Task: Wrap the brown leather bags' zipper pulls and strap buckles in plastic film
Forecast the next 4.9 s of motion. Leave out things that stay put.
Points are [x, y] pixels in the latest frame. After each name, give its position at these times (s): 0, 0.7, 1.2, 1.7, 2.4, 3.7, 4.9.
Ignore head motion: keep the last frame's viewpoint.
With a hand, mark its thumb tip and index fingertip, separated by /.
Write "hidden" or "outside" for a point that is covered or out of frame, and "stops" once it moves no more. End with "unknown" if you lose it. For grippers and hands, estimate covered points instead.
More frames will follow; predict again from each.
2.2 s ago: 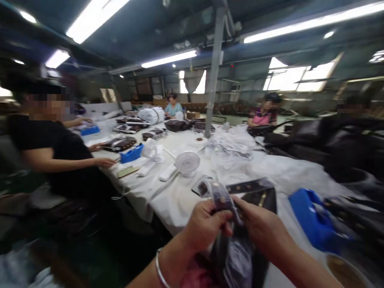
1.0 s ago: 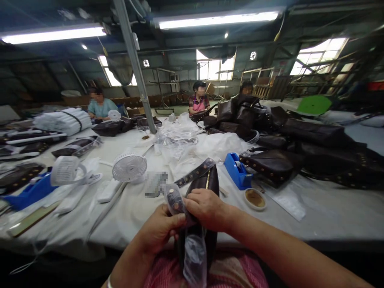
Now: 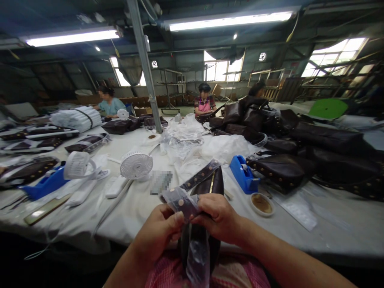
brown leather bag with plastic-wrapped studded strap: [203, 226] [203, 223] [198, 222] [198, 222] [195, 222] [197, 218] [202, 218]
left hand: [190, 217]/[191, 218] [193, 222]/[200, 217] [189, 220]/[190, 222] [186, 229]/[192, 218] [183, 223]/[189, 226] [201, 200]/[202, 208] [206, 181]/[204, 194]
right hand: [191, 219]/[196, 221] [188, 215]/[191, 217] [186, 230]/[185, 227] [184, 219]/[182, 224] [193, 222]/[187, 226] [197, 202]/[199, 207] [204, 187]/[205, 197]

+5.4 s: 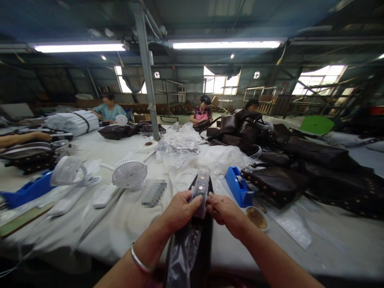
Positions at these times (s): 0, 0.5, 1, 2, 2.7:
brown leather bag with plastic-wrapped studded strap: [193, 234] [192, 249] [190, 250] [188, 239] [181, 246]
left hand: [203, 197]/[203, 207] [199, 216]/[194, 218] [184, 247]/[187, 256] [194, 249]/[197, 249] [197, 251]/[200, 269]
right hand: [205, 196]/[211, 212] [198, 203]/[200, 209] [201, 204]/[206, 214] [192, 237]/[199, 249] [205, 241]/[201, 237]

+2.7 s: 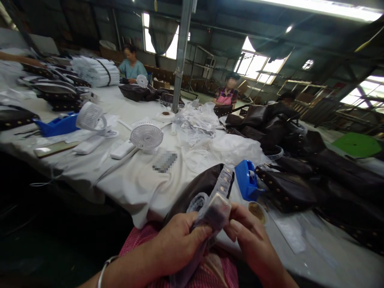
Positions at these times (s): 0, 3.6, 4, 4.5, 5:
brown leather bag with plastic-wrapped studded strap: [197, 214] [214, 201] [205, 205] [202, 207] [203, 209]
small white paper strip: hidden [233, 200] [218, 207] [206, 201] [188, 192]
left hand: [214, 224]/[211, 239] [206, 195]/[199, 217] [197, 195]/[192, 211] [191, 191]/[187, 206] [200, 202]/[199, 216]
right hand: [226, 219]/[217, 214] [226, 209]/[225, 202] [227, 208]/[224, 210] [218, 206]/[215, 212] [202, 207]/[201, 211]

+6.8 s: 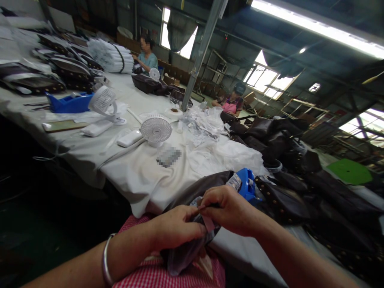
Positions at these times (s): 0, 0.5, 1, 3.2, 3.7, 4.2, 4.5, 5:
brown leather bag with plastic-wrapped studded strap: [195, 218] [197, 218] [195, 221] hidden hidden [225, 206] [218, 210] [209, 208]
small white paper strip: [208, 222] [204, 215] hidden hidden hidden [219, 208] [225, 211] [218, 208]
left hand: [211, 229]/[212, 233] [215, 224]/[211, 248] [213, 230]/[215, 242] unknown
right hand: [205, 212]/[200, 218] [204, 215]/[195, 201] [205, 217]/[204, 222] [262, 186]/[262, 187] [263, 200]/[262, 200] [265, 201]/[262, 203] [241, 214]/[239, 223] [223, 211]/[225, 224]

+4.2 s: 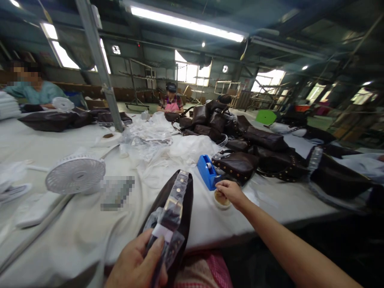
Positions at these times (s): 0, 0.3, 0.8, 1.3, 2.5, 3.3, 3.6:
brown leather bag with plastic-wrapped studded strap: [169, 224] [162, 236] [155, 239] [154, 242] [160, 239] [162, 233] [165, 230]
small white paper strip: [163, 233] [169, 231] [162, 233] [163, 233] [158, 233] [152, 226] [158, 227]
left hand: [168, 232]/[168, 246] [172, 233]/[171, 249] [163, 241]/[162, 255] [162, 243]/[163, 255] [159, 238]/[160, 250] [155, 229]/[156, 237] [161, 238]/[158, 242]
right hand: [216, 182]/[216, 184] [176, 228]/[182, 236] [162, 236]/[172, 246] [159, 234]/[174, 245] [163, 238]/[170, 247] [157, 227]/[157, 239] [163, 225]/[165, 236]

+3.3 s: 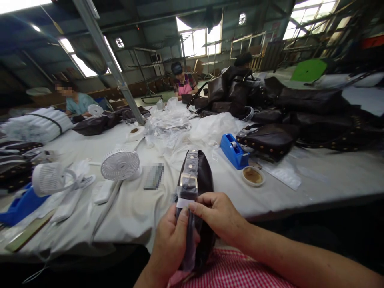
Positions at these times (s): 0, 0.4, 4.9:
brown leather bag with gold zipper and buckle: [269, 139] [269, 139] [246, 105]
left hand: [188, 206]/[190, 212] [194, 214]/[192, 217] [215, 195]/[208, 184]
right hand: [189, 205]/[191, 214] [195, 203]/[198, 212] [277, 131]/[279, 114]

